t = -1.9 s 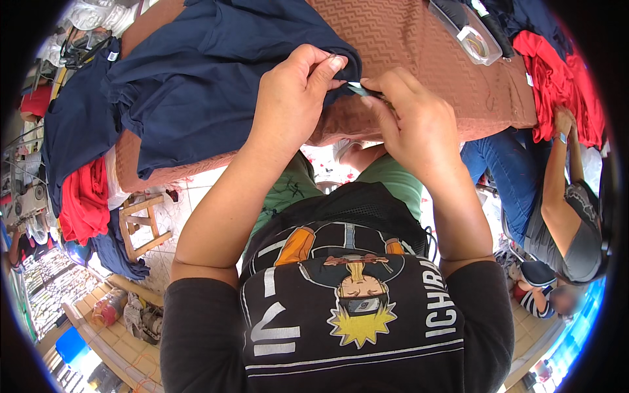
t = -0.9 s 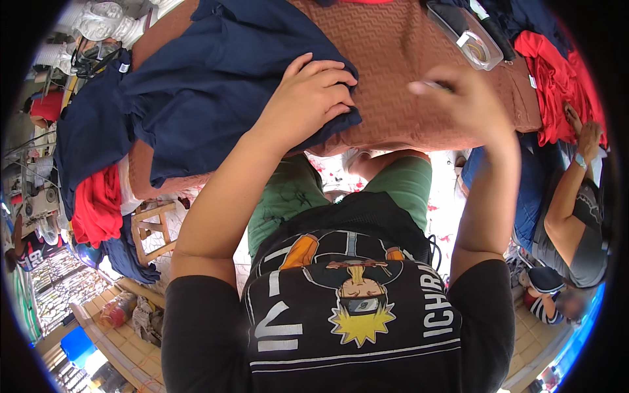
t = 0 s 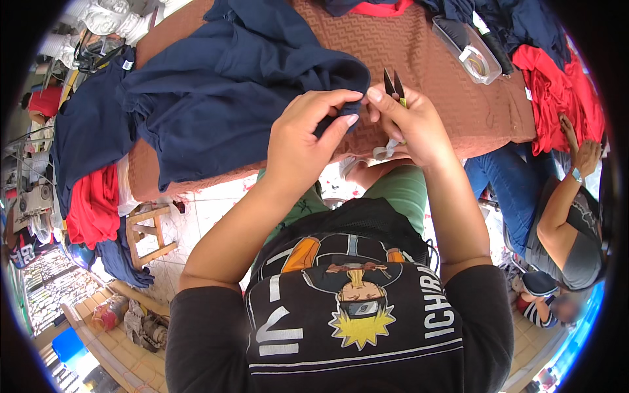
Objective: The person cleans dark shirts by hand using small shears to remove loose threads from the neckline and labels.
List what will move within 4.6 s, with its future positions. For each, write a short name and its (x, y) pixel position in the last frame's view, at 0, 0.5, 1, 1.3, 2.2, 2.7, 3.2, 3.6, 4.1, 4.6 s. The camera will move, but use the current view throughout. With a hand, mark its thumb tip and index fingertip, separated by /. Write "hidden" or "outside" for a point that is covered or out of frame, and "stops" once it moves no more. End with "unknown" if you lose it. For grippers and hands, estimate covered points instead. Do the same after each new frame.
navy blue T-shirt: (241, 93) (234, 86) (237, 87) (239, 87) (198, 88) (256, 32) (242, 68) (315, 60) (279, 93) (289, 100)
yellow-green thread snips: (398, 100) (377, 121) (380, 120) (382, 123) (402, 89) (459, 17) (416, 54) (540, 51) (469, 108) (411, 112)
left hand: (347, 121)/(344, 91) (335, 117)/(332, 96) (339, 124)/(333, 100) (339, 124)/(333, 104) (267, 53)/(270, 36) outside outside (294, 49)/(294, 20) (256, 189)/(263, 149) (373, 140)/(376, 119)
right hand: (370, 94)/(367, 100) (357, 125)/(360, 101) (363, 125)/(365, 104) (370, 129)/(369, 107) (373, 92)/(381, 63) (421, 9)/(424, 3) (374, 53)/(373, 48) (532, 12)/(530, 24) (446, 103)/(445, 100) (391, 111)/(388, 105)

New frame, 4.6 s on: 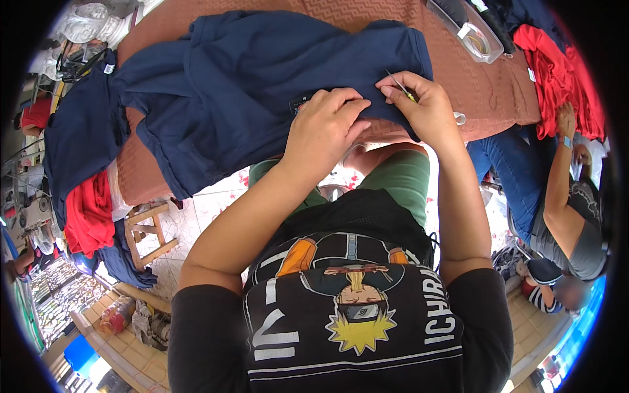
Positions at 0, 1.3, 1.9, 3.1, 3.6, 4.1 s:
navy blue T-shirt: (270, 88) (258, 85) (258, 85) (259, 83) (255, 92) (250, 91)
yellow-green thread snips: (407, 93) (395, 112) (390, 108) (390, 114) (391, 127) (353, 117)
left hand: (366, 126)/(368, 102) (324, 61)/(337, 73) (343, 85)/(345, 91) (352, 98)/(353, 106) (243, 185)/(256, 181) (308, 135)/(301, 115)
right hand: (384, 93)/(381, 87) (370, 108)/(371, 92) (364, 103)/(366, 97) (374, 118)/(378, 107) (375, 146)/(372, 119) (330, 123)/(330, 108)

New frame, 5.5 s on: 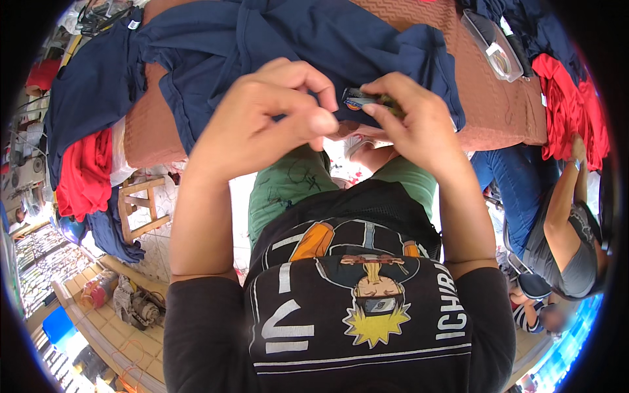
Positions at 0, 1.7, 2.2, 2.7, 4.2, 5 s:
navy blue T-shirt: (290, 47) (302, 58) (308, 60) (307, 50) stops
yellow-green thread snips: (378, 101) (491, 63) (499, 84) (390, 92) (405, 92) (395, 86)
left hand: (329, 112)/(307, 138) (206, 59)/(207, 54) (288, 66)/(282, 44) (354, 89)/(359, 67) (365, 72)/(360, 72) (355, 92)/(356, 75)
right hand: (369, 108)/(371, 93) (471, 49)/(471, 43) (478, 64)/(483, 56) (370, 90)/(378, 81) (388, 93)/(393, 83) (369, 82)/(375, 96)

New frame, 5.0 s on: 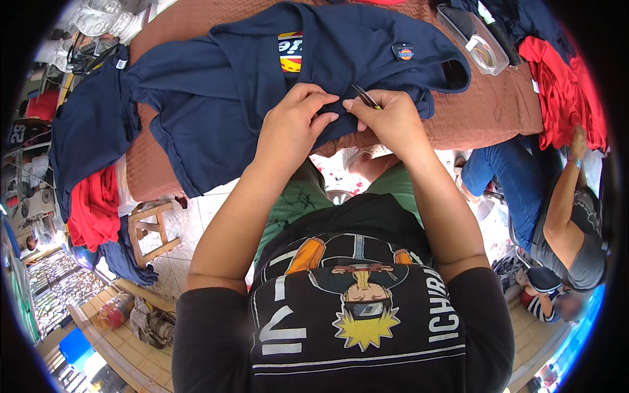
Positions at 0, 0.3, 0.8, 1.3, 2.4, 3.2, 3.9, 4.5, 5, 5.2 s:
yellow-green thread snips: (372, 103) (385, 105) (387, 100) (388, 101) (391, 121) (402, 139) (391, 132) (390, 125) (407, 114) (419, 100)
left hand: (333, 115)/(333, 98) (319, 107)/(317, 109) (350, 129)/(353, 99) (356, 114)/(359, 107) (349, 103)/(346, 101) (321, 163)/(316, 137) (338, 120)/(335, 117) (338, 109)/(337, 107) (288, 154)/(278, 168) (245, 131)/(244, 151)
right hand: (345, 103)/(355, 116) (356, 102)/(360, 113) (362, 100)/(363, 112) (363, 101)/(366, 116) (370, 125)/(375, 113) (375, 144)/(375, 136) (361, 128)/(366, 115) (372, 133)/(376, 115) (390, 123)/(396, 104) (407, 105)/(413, 87)

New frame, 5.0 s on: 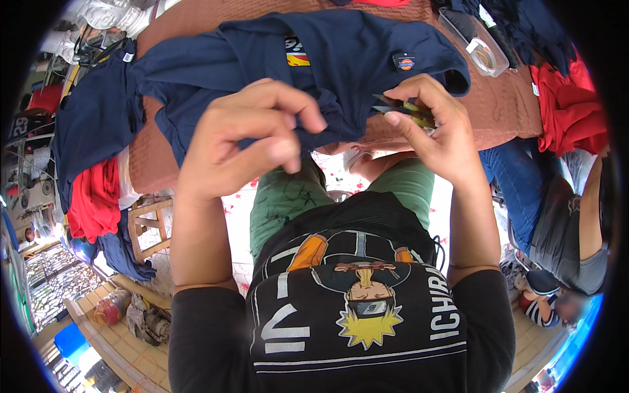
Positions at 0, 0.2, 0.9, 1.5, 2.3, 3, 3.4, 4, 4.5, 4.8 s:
yellow-green thread snips: (406, 108) (418, 94) (398, 106) (379, 120) (373, 115) (376, 118) (406, 116) (385, 108) (389, 109) (391, 109)
left hand: (291, 138)/(281, 156) (249, 118)/(248, 139) (337, 130)/(336, 101) (326, 113)/(323, 111) (332, 111)/(327, 108) (342, 114)/(328, 113) (310, 147)/(298, 147) (334, 114)/(331, 107) (345, 108)/(343, 101) (345, 100)/(347, 99)
right hand: (389, 116)/(395, 98) (406, 100)/(412, 82) (373, 117)/(374, 93) (360, 129)/(360, 124) (357, 126)/(357, 113) (361, 128)/(360, 113) (379, 135)/(377, 109) (355, 108)/(358, 114) (358, 108)/(360, 113) (365, 111)/(368, 110)

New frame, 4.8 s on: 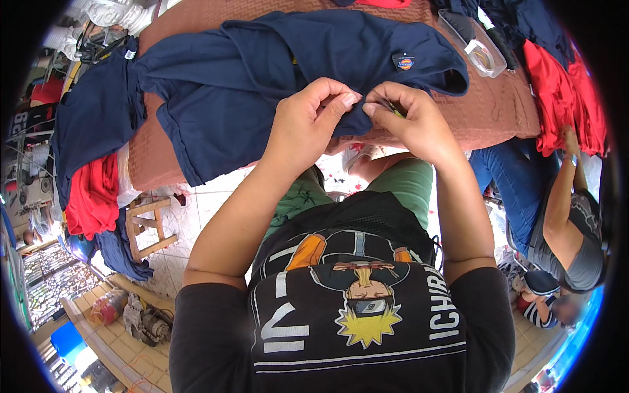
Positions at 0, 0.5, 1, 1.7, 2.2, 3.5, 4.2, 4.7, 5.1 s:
navy blue T-shirt: (283, 79) (281, 78) (258, 62) (258, 62) (261, 82) (279, 78) stops
yellow-green thread snips: (392, 108) (391, 108) (400, 111) (402, 87) hidden (408, 73) (398, 93) (390, 110) (385, 118)
left hand: (347, 98)/(349, 98) (352, 104)/(353, 104) (318, 98)/(324, 97) (315, 156)/(303, 151) (339, 122)/(342, 108) (334, 101)/(339, 90) (339, 103)/(345, 90) (337, 100)/(336, 102) (340, 105)/(337, 104)
right hand: (366, 109)/(369, 109) (381, 115)/(383, 98) (384, 118)/(389, 99) (393, 94)/(392, 73) unknown

